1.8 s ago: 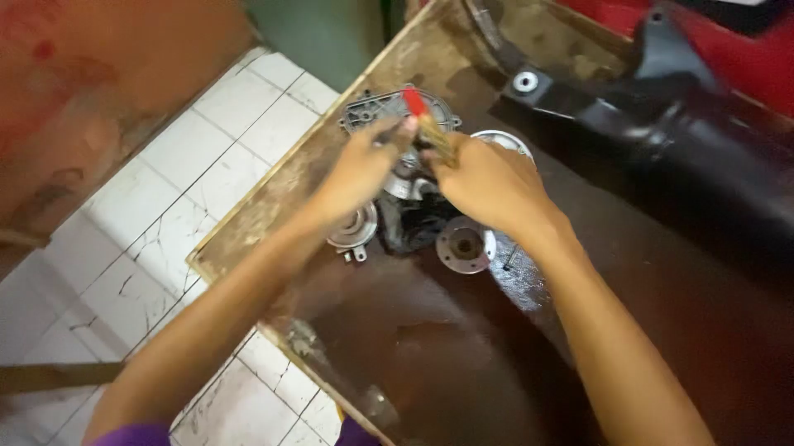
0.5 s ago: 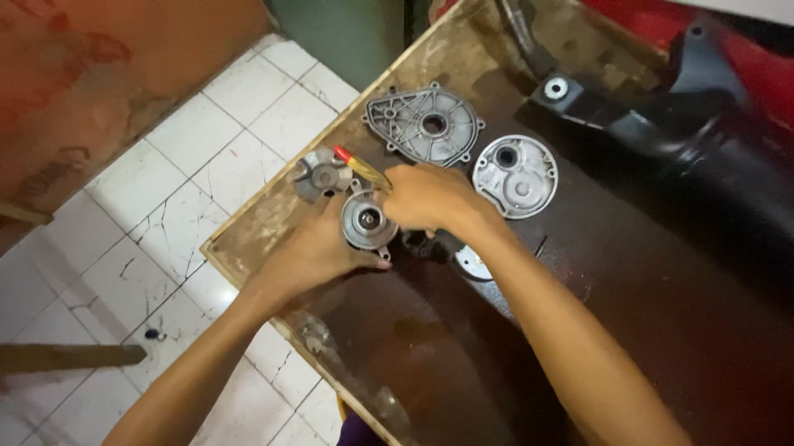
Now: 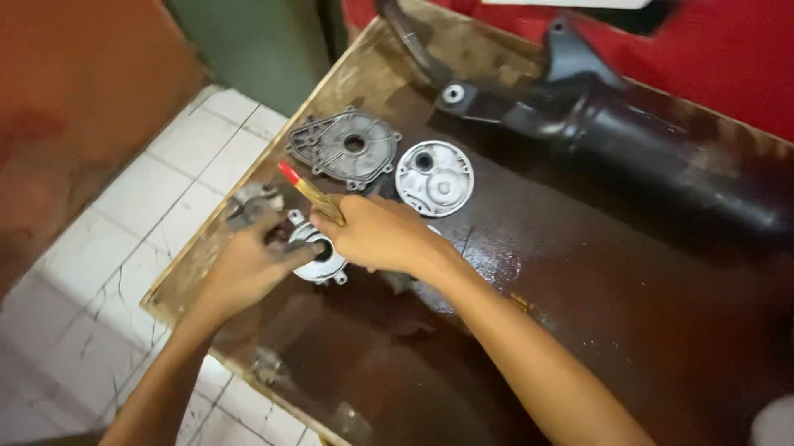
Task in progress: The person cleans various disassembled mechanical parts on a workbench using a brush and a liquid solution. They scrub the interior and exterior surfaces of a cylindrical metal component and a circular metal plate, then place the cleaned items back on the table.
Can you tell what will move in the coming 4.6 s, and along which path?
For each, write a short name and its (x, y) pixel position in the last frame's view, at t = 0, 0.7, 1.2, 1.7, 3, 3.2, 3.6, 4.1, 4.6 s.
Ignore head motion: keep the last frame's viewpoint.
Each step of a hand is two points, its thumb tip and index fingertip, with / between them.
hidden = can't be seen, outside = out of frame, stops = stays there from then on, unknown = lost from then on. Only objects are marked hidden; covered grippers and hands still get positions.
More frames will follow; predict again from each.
paintbrush with red-tipped wooden handle: (320, 201) outside outside (645, 285) (638, 315) (641, 312) (661, 295) (672, 292) (677, 291)
small round silver housing with mounting ears: (318, 250) (631, 254) (670, 251) (588, 220) (578, 225) (577, 227) (588, 224) stops
notched grey metal plate: (254, 208) hidden hidden (282, 181) stops
left hand: (313, 256)/(281, 218) (624, 234)/(635, 253) (665, 198)/(687, 221) (583, 175)/(599, 196) (566, 174)/(591, 200) stops
right hand: (315, 221)/(327, 225) outside outside (600, 229)/(622, 223) (607, 255)/(624, 262) (596, 263)/(609, 268) (636, 240)/(643, 250) (649, 241)/(651, 250) (649, 239)/(647, 247)

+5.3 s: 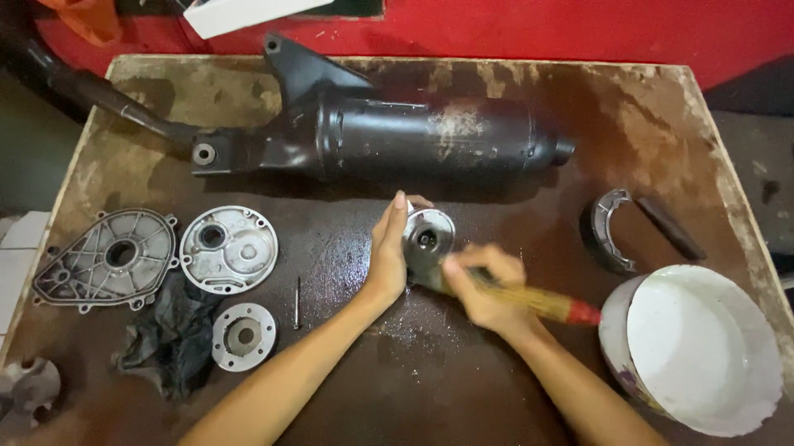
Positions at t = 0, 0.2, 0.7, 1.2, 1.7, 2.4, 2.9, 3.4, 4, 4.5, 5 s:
paintbrush with red-tipped wooden handle: (504, 294) (500, 290) (503, 276) (516, 262) (518, 262) (514, 267) (499, 280) (492, 289) (504, 269) (494, 277) (494, 278)
right hand: (447, 267)/(459, 264) (452, 256)/(467, 254) (461, 237)/(475, 239) (478, 220)/(485, 221) (485, 222)/(489, 226) (467, 232)/(470, 239) (445, 254)/(453, 258) (441, 255)/(450, 253) (460, 234)/(463, 233) (443, 249)/(449, 250) (447, 247)/(451, 248)

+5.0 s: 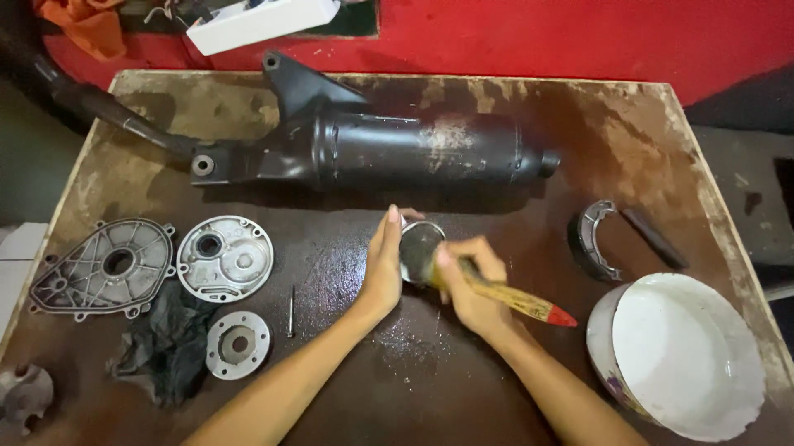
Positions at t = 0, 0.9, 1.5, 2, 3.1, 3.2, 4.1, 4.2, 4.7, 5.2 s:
paintbrush with red-tipped wooden handle: (488, 287) (498, 279) (508, 272) (506, 272) (506, 268) (498, 279) (503, 275) stops
right hand: (442, 258)/(446, 259) (451, 250)/(454, 257) (469, 235)/(468, 239) (467, 236)/(466, 237) (472, 231)/(470, 234) (448, 254)/(452, 260) (456, 247)/(456, 255) (468, 234)/(467, 238) (468, 233)/(468, 234) (463, 235)/(463, 240)

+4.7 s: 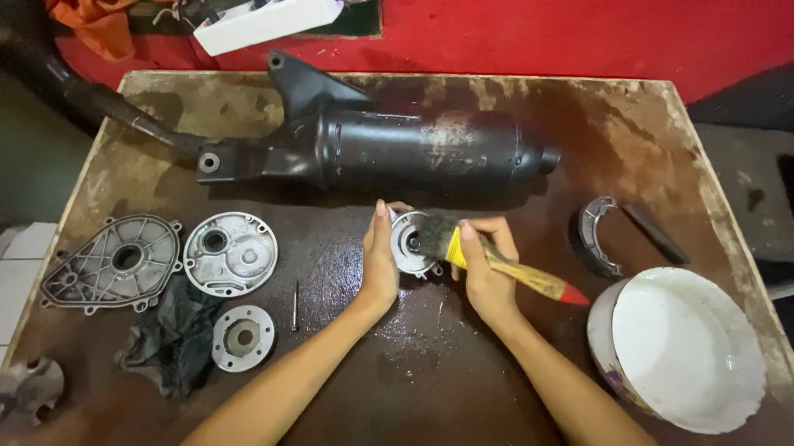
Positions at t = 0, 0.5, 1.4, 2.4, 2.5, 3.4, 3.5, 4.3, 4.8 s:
paintbrush with red-tipped wooden handle: (502, 264) (499, 268) (501, 264) (499, 264) (494, 268) (482, 281) (493, 265) (499, 260) (493, 268)
right hand: (464, 230)/(465, 230) (459, 231)/(460, 236) (464, 228)/(466, 229) (460, 230)/(459, 228) (459, 233)/(460, 233) (433, 257)/(436, 248) (457, 231)/(462, 223) (462, 226)/(462, 226) (451, 243)/(452, 246)

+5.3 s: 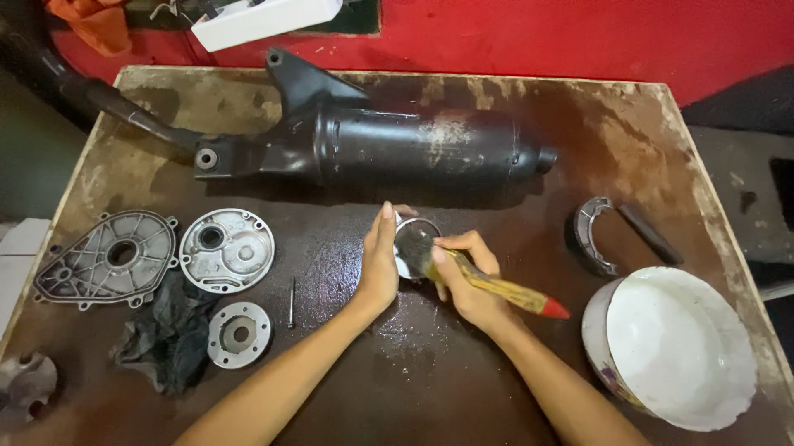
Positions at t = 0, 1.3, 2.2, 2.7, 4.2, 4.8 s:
paintbrush with red-tipped wooden handle: (481, 280) (497, 275) (487, 283) (491, 279) (493, 272) (501, 268)
right hand: (436, 257)/(440, 251) (457, 238)/(459, 242) (436, 262)/(441, 265) (444, 251)/(450, 254) (447, 249)/(451, 254) (463, 232)/(466, 235)

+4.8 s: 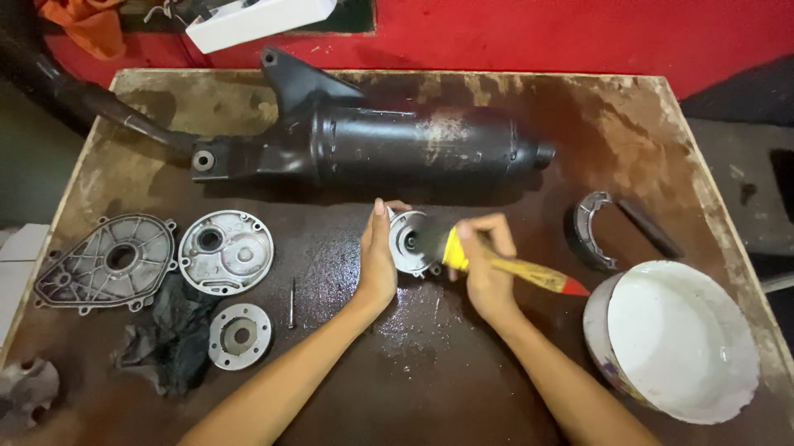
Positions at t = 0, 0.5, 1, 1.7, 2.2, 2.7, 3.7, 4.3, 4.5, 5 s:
paintbrush with red-tipped wooden handle: (500, 264) (492, 270) (481, 280) (498, 262) (497, 269) (484, 278) (493, 268) (485, 273) (491, 269) (495, 264)
right hand: (462, 228)/(465, 231) (444, 249)/(448, 255) (431, 261)/(436, 261) (464, 227)/(469, 228) (452, 239)/(458, 239) (444, 247)/(452, 248) (449, 242)/(459, 242) (436, 249)/(447, 251) (446, 239)/(454, 240) (455, 230)/(459, 234)

